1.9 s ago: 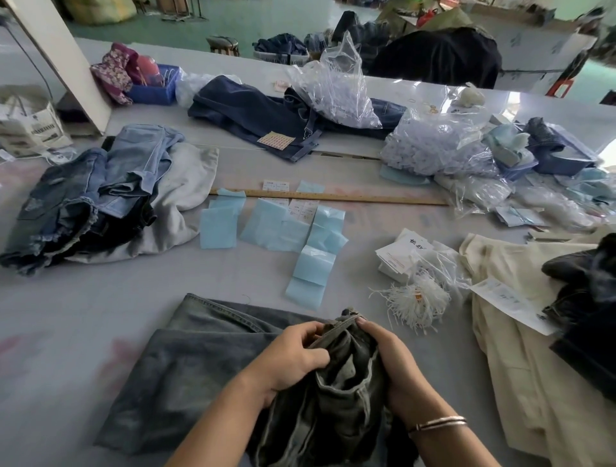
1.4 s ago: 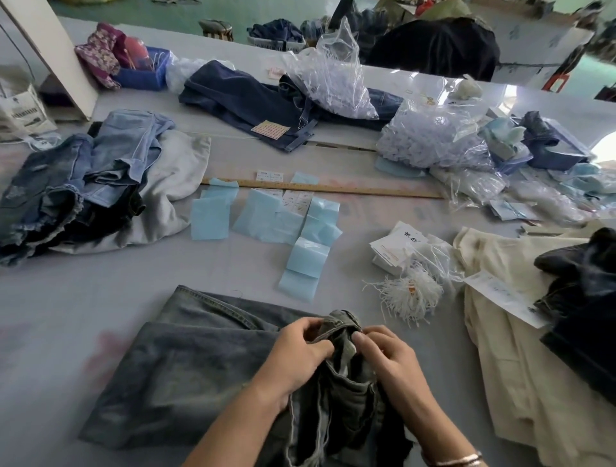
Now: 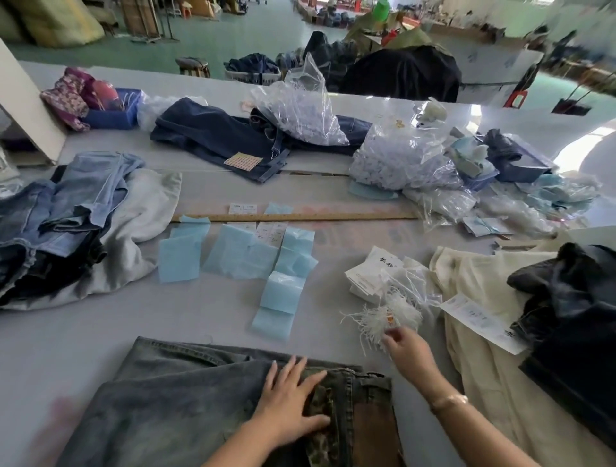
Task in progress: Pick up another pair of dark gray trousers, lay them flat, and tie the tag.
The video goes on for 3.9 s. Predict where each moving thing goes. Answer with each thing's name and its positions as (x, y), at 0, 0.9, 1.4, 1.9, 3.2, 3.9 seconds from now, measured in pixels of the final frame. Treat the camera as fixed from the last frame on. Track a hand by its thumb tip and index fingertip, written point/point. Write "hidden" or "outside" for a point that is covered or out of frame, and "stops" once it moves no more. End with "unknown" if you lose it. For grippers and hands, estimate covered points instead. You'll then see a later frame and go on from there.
white paper hang tag: (373, 271) (371, 262) (369, 260) (363, 263) (260, 268) (262, 271)
left hand: (329, 414)/(327, 365) (306, 403)/(313, 378) (318, 398)/(323, 387) (363, 304)/(368, 283) (267, 264)/(273, 242) (268, 262)/(265, 261)
right hand: (382, 335)/(383, 333) (366, 276)/(368, 278) (362, 283)/(368, 287) (373, 268)/(377, 271) (270, 241)/(273, 241) (272, 248)/(270, 236)

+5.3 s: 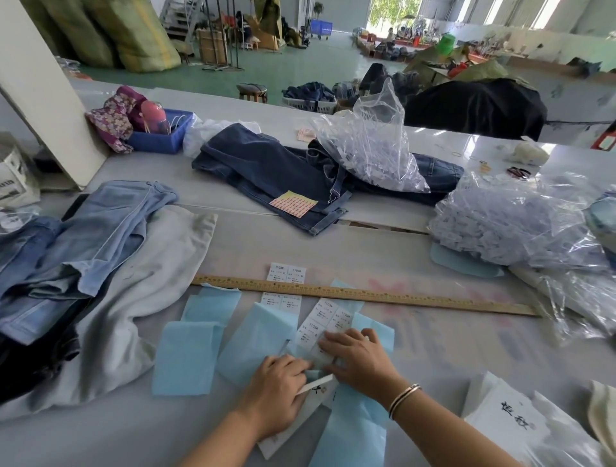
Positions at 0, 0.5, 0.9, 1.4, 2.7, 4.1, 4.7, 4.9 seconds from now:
white paper hang tag: (302, 412) (302, 416) (299, 418) (302, 416) (300, 422) (282, 391) outside outside
small white sticker label: (321, 352) hidden hidden hidden (301, 363) hidden hidden hidden
blue backing sheet with white labels: (318, 333) (318, 333) (316, 336) (317, 335) (316, 338) (302, 341) stops
long blue backing strip: (354, 419) (354, 419) (342, 414) (347, 407) (344, 416) (364, 451) stops
left hand: (308, 411)/(301, 398) (309, 402)/(303, 396) (309, 411)/(307, 399) (304, 417)/(303, 404) (304, 403)/(306, 398) (277, 366)/(303, 372) outside outside
right hand: (319, 363)/(316, 338) (326, 361)/(313, 343) (318, 356)/(318, 357) (321, 352)/(322, 356) (320, 365)/(323, 365) (372, 381)/(352, 378) outside outside

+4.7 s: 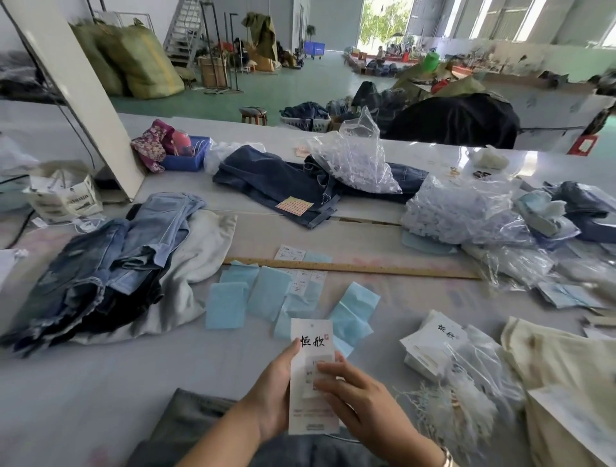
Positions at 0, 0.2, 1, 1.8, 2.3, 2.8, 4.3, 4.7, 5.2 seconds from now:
white paper hang tag: (313, 376) (322, 385) (335, 418) (398, 424) hidden hidden outside outside outside
small white sticker label: (318, 376) (330, 373) (338, 418) hidden hidden hidden hidden outside outside
white tag string: hidden hidden hidden hidden (482, 392) (474, 372) (400, 453) (411, 436) (410, 449)
left hand: (302, 342)/(342, 358) (308, 356)/(345, 369) (343, 400)/(358, 412) (384, 398)/(410, 389) (480, 396)/(468, 380) (460, 390)/(447, 394) outside/(400, 466) outside/(400, 422) outside/(407, 450)
right hand: (327, 385)/(315, 385) (344, 382)/(330, 378) (419, 451)/(373, 458) (475, 406)/(481, 410) (484, 391)/(482, 397) (494, 362)/(500, 368) (400, 453)/(395, 450) (410, 445)/(407, 456) (409, 460)/outside

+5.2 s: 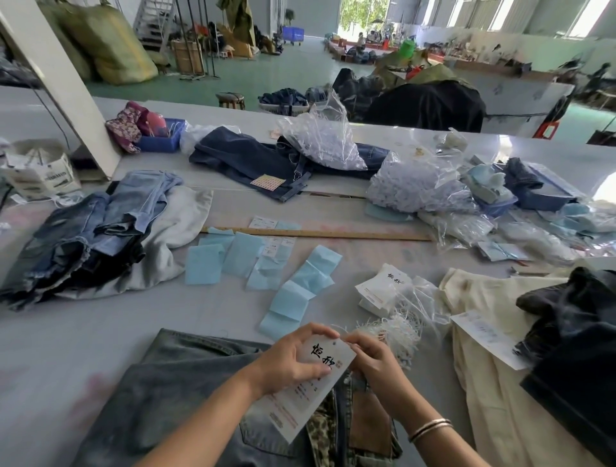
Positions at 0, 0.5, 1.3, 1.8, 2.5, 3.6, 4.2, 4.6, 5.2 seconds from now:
dark gray trousers: (245, 412) (245, 412) (245, 412) (245, 412) (235, 411) (238, 405) (244, 399) stops
white paper hang tag: (310, 385) (314, 391) (317, 406) (328, 399) (385, 445) (356, 428) (391, 414) (390, 414) (377, 409)
small white sticker label: (308, 389) (312, 394) (325, 395) (331, 396) (384, 457) (357, 435) (392, 412) (392, 419) (378, 411)
white tag string: (342, 338) (342, 346) (329, 361) (344, 351) (377, 378) (370, 364) (388, 354) (400, 356) (385, 346)
left hand: (333, 369)/(338, 336) (332, 370)/(339, 344) (326, 358)/(322, 362) (334, 336)/(330, 344) (371, 372)/(371, 362) (371, 357)/(367, 361) (373, 339)/(377, 344) (398, 359)/(399, 359) (391, 357)/(396, 358)
right hand: (341, 346)/(335, 354) (335, 357)/(327, 357) (326, 367)/(323, 374) (373, 350)/(357, 331) (382, 382)/(381, 400) (367, 366)/(358, 370) (417, 353)/(417, 333) (403, 344)/(409, 308) (387, 345)/(384, 331)

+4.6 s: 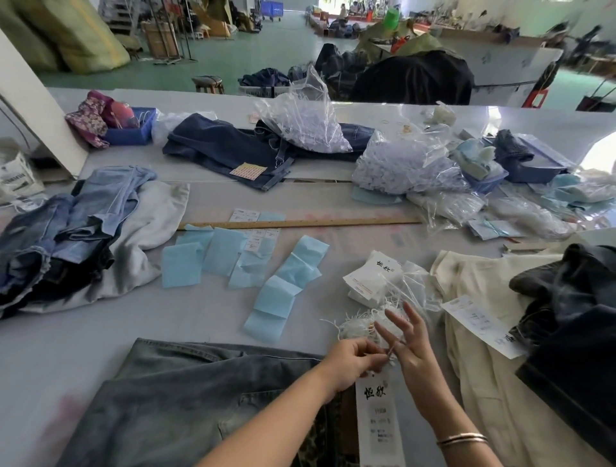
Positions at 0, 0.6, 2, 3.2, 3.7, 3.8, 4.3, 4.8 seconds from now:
dark gray trousers: (226, 409) (226, 409) (226, 409) (226, 409) (226, 409) (226, 409) (207, 428) (183, 424)
white paper hang tag: (378, 422) (364, 417) (362, 424) (361, 419) (359, 434) (358, 436) (345, 428) (345, 428)
small white sticker label: (381, 428) (365, 419) (364, 421) (363, 420) (363, 429) (363, 429) (358, 427) hidden
white tag string: (389, 353) (373, 343) (380, 349) (373, 348) (385, 360) (387, 363) hidden hidden
left hand: (387, 356)/(389, 357) (380, 355)/(385, 356) (375, 350)/(379, 351) (375, 341)/(373, 347) (388, 353)/(376, 348) (378, 355)/(370, 351) (127, 400)/(75, 403) (120, 415)/(109, 377)
right hand: (392, 340)/(397, 302) (375, 342)/(372, 327) (381, 336)/(378, 344) (376, 341)/(366, 346) (390, 354)/(380, 360) (400, 357)/(391, 359) (255, 394)/(249, 398) (154, 379)/(159, 355)

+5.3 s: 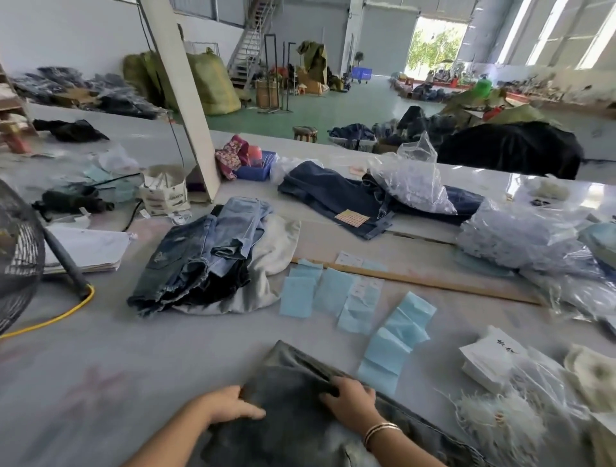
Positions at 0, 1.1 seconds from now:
dark gray trousers: (313, 419) (560, 329)
left hand: (263, 414)/(255, 394) (569, 331)/(587, 265)
right hand: (319, 396)/(324, 386) outside

